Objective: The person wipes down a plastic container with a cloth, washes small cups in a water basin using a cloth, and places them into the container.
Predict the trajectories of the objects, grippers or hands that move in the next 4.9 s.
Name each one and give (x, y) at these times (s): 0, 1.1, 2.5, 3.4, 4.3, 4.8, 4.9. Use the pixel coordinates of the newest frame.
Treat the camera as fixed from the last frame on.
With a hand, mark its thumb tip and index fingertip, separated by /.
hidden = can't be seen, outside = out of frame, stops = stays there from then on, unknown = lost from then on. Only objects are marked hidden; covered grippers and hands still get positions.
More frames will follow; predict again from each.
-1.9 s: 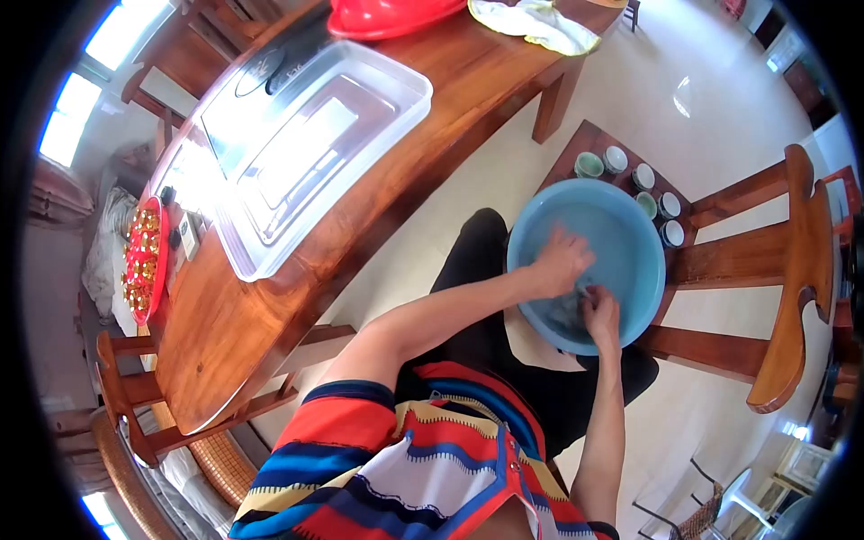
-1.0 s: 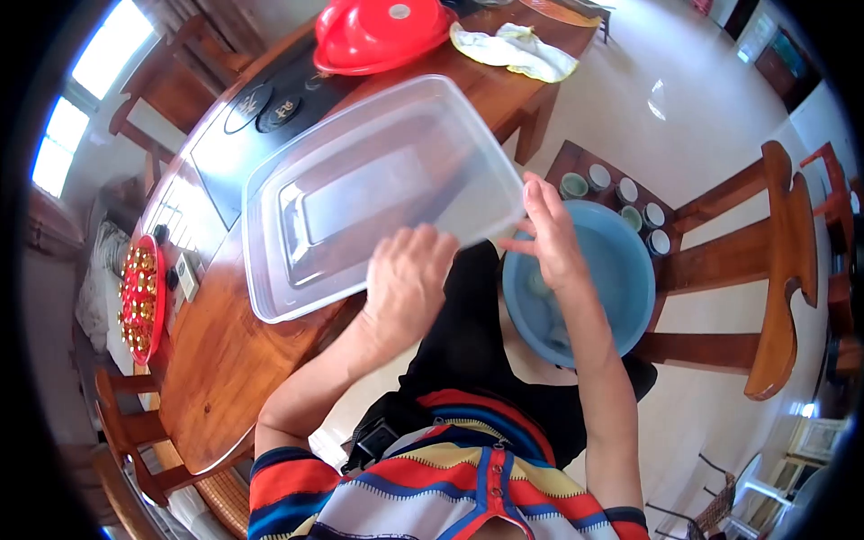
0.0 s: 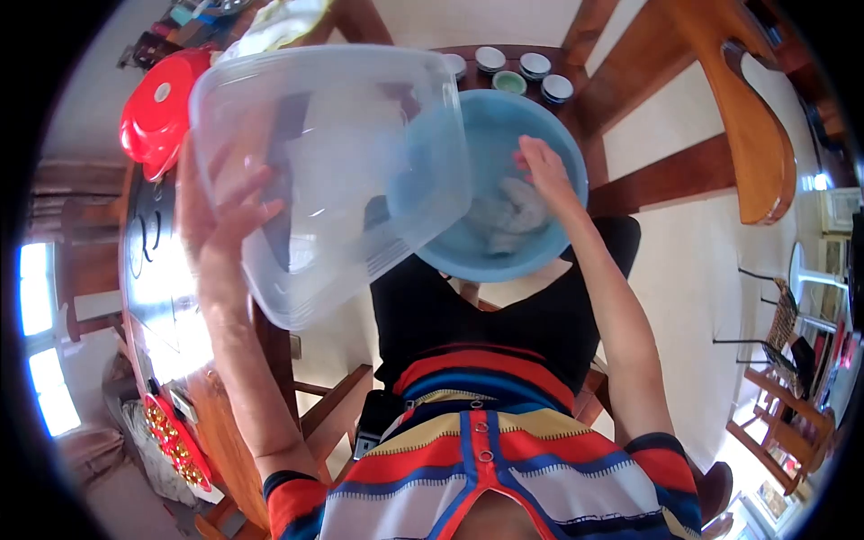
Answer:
clear plastic container: (331, 175) (422, 189) (412, 193) (414, 191) (425, 190) stops
grey washcloth: (513, 216) (451, 182) (456, 214) (454, 224) (497, 218) (466, 225) (463, 215)
left hand: (249, 204)/(198, 135) (378, 157)/(343, 117) (379, 132)/(347, 109) (359, 135)/(333, 114) (384, 133)/(349, 107) (369, 134)/(339, 106) (379, 133)/(352, 112)
right hand: (521, 147)/(517, 141) (364, 173)/(354, 131) (429, 276)/(403, 278) (379, 216)/(357, 180) (491, 168)/(487, 153) (395, 222)/(371, 194) (378, 191)/(358, 158)

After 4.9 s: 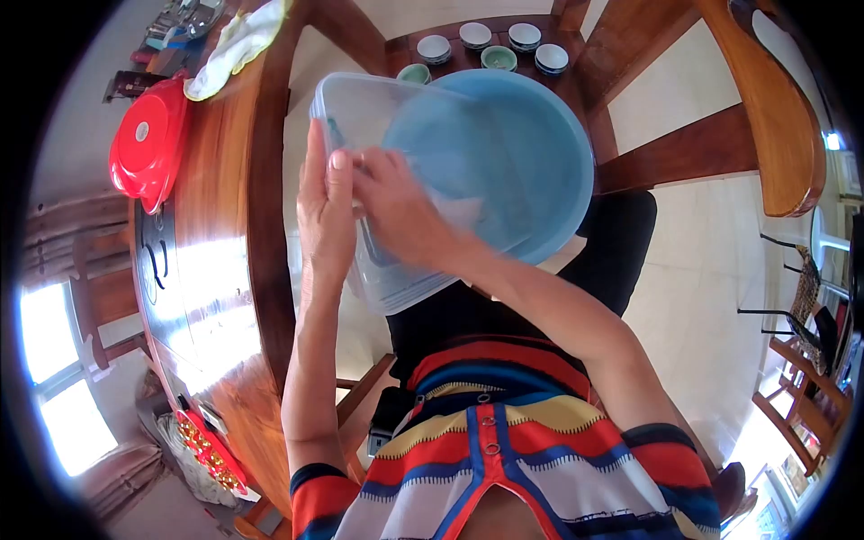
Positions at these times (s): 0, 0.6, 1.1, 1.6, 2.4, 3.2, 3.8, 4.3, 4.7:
clear plastic container: (419, 186) (411, 188) (418, 190) (422, 190) (380, 186) (471, 207) (326, 198) (324, 209) (354, 200)
white towel with yellow trim: (236, 49) (236, 49) (236, 49) (236, 49) (236, 49) (236, 49) (236, 49) (253, 57) (415, 103)
grey washcloth: (456, 212) (516, 167) (496, 227) (508, 197) (505, 198) (522, 189) (535, 182) stops
left hand: (343, 148)/(319, 125) (363, 156)/(323, 120) (358, 142)/(322, 119) (385, 173)/(343, 111) (312, 200)/(276, 122) (413, 286)/(457, 264) (308, 265)/(263, 206) (300, 269)/(253, 214) (329, 245)/(275, 178)
right hand: (360, 202)/(332, 174) (472, 151)/(466, 133) (433, 243)/(412, 223) (455, 157)/(446, 137) (525, 149)/(528, 142) (525, 157)/(530, 135) (349, 5)/outside (259, 65)/(251, 65) (407, 164)/(403, 127)

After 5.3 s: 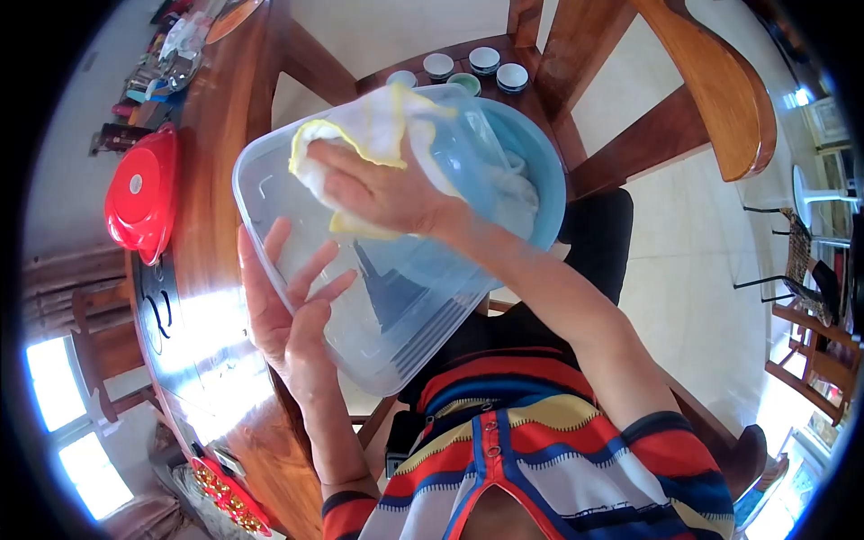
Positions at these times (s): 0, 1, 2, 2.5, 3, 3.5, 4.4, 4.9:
clear plastic container: (371, 243) (337, 161) (299, 180) (350, 176) (332, 235) (338, 236) (248, 185) (320, 162)
white towel with yellow trim: (371, 146) (367, 251) (442, 154) (331, 185) (373, 122) (355, 100) (455, 147) (432, 212)
left hand: (321, 305)/(252, 227) (284, 254)/(194, 226) (241, 314)/(157, 255) (278, 250)/(218, 206) (269, 284)/(214, 247) (248, 333)/(176, 255) (226, 335)/(121, 305) (324, 309)/(207, 282)
right hand: (332, 199)/(310, 166) (323, 312)/(293, 283) (426, 170)/(437, 166) (294, 260)/(271, 236) (369, 104)/(353, 73) (339, 83)/(336, 44) (457, 124)/(469, 120) (419, 195)/(416, 182)

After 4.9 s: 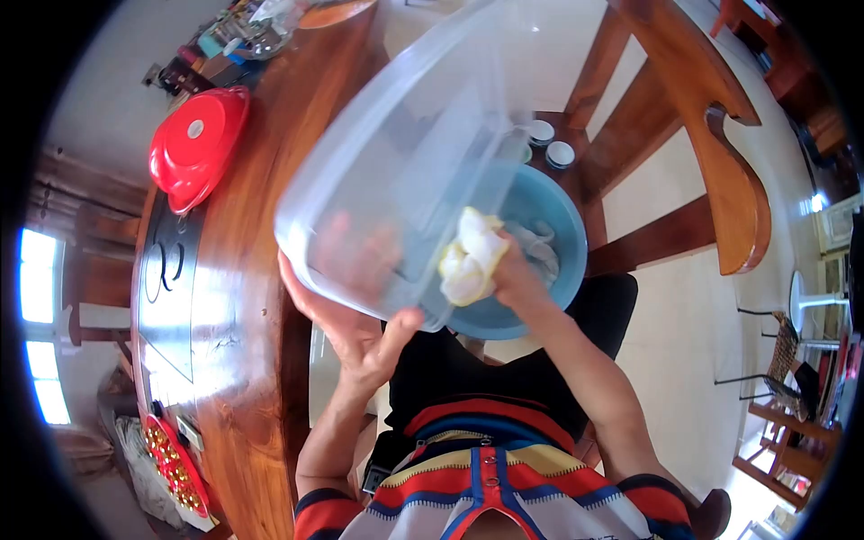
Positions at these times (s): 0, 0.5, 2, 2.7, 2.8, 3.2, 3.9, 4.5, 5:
clear plastic container: (405, 182) (431, 189) (429, 184) (465, 191) (463, 178) (458, 163) (416, 249) (362, 178) (385, 214)
white towel with yellow trim: (471, 256) (518, 232) (537, 225) (592, 258) (593, 251) (593, 243) (414, 145) (420, 219) (542, 108)
left hand: (397, 305)/(281, 247) (366, 296)/(322, 209) (377, 287)/(334, 192) (379, 284)/(346, 198) (375, 266)/(338, 199) (477, 285)/(493, 246) (378, 350)/(364, 208) (302, 309)/(263, 186) (346, 377)/(317, 224)
right hand: (467, 239)/(465, 227) (525, 220)/(529, 209) (556, 214)/(546, 198) (624, 226)/(603, 207) (624, 217)/(606, 198) (617, 210)/(603, 175) (378, 215)/(378, 135) (384, 294)/(382, 238) (537, 92)/(533, 62)

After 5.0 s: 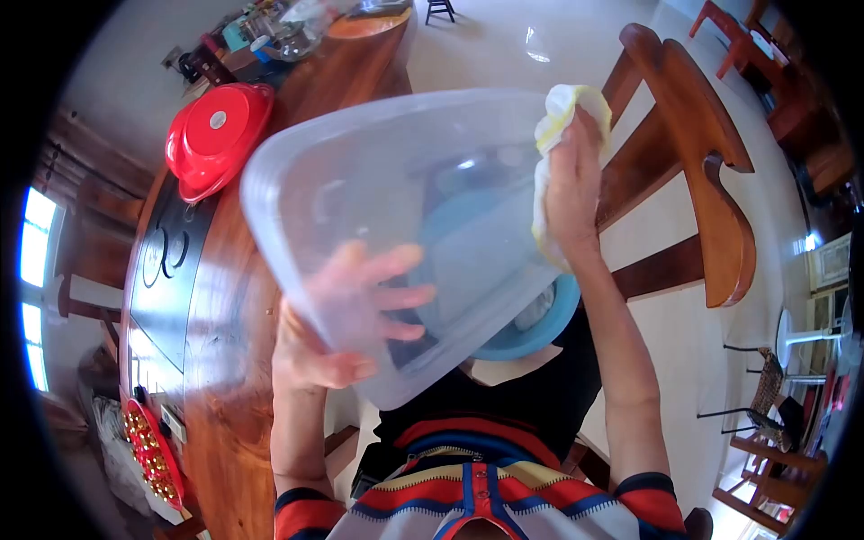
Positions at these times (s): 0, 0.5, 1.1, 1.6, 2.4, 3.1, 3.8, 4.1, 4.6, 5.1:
clear plastic container: (412, 229) (531, 251) (479, 239) (338, 180) (224, 317) stops
white towel with yellow trim: (560, 148) (417, 195) (580, 188) (520, 248) (435, 262) (419, 244) (311, 159) (294, 151) (287, 149) (367, 171)
left hand: (365, 377)/(357, 231) (416, 338)/(413, 235) (406, 394)/(424, 293) (255, 399)/(238, 348) (249, 418)/(252, 390) (385, 336)/(375, 297) (282, 141)/(278, 119) (287, 164)/(289, 144) (286, 179)/(284, 158) (347, 153)/(346, 137)
right hand: (558, 134)/(556, 105) (390, 275)/(374, 217) (595, 131)/(572, 125) (534, 186)/(511, 188) (462, 208)/(424, 213) (438, 205)/(410, 199) (522, 219)/(510, 222) (534, 269)/(532, 265) (526, 273)/(521, 257) (486, 265)/(489, 241)

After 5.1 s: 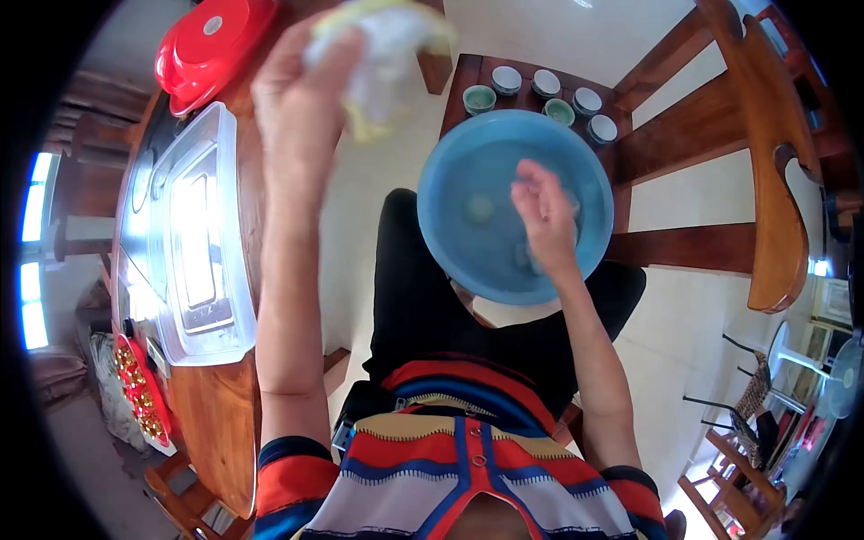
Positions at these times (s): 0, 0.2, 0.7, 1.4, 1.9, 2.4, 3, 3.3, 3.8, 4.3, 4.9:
white towel with yellow trim: (381, 57) (543, 163) (575, 255) (550, 262) (549, 222) (546, 199) (540, 188) (542, 185) (536, 203) (530, 274) (548, 204)
small green cup: (479, 208) (481, 207) (486, 206) (493, 204) (505, 205) (527, 199) (524, 229) (530, 215) (537, 223) (544, 232) (538, 221)
left hand: (355, 32)/(356, 15) (554, 218)/(567, 179) (485, 227)/(491, 203) (496, 208)/(500, 187) (487, 184)/(510, 187) (521, 190)/(534, 184) (522, 193)/(534, 202) (535, 218)/(535, 193) (535, 205)/(531, 203) (551, 260)/(548, 210) (554, 246)/(533, 197)
right hand: (514, 195)/(520, 168) (574, 196)/(559, 158) (623, 253)/(590, 227) (596, 259)/(560, 239) (535, 247)/(547, 210) (542, 207)/(547, 195) (532, 218)/(544, 192) (534, 218)/(550, 193) (532, 225)/(546, 196) (533, 224)/(527, 208) (531, 217)/(546, 205)

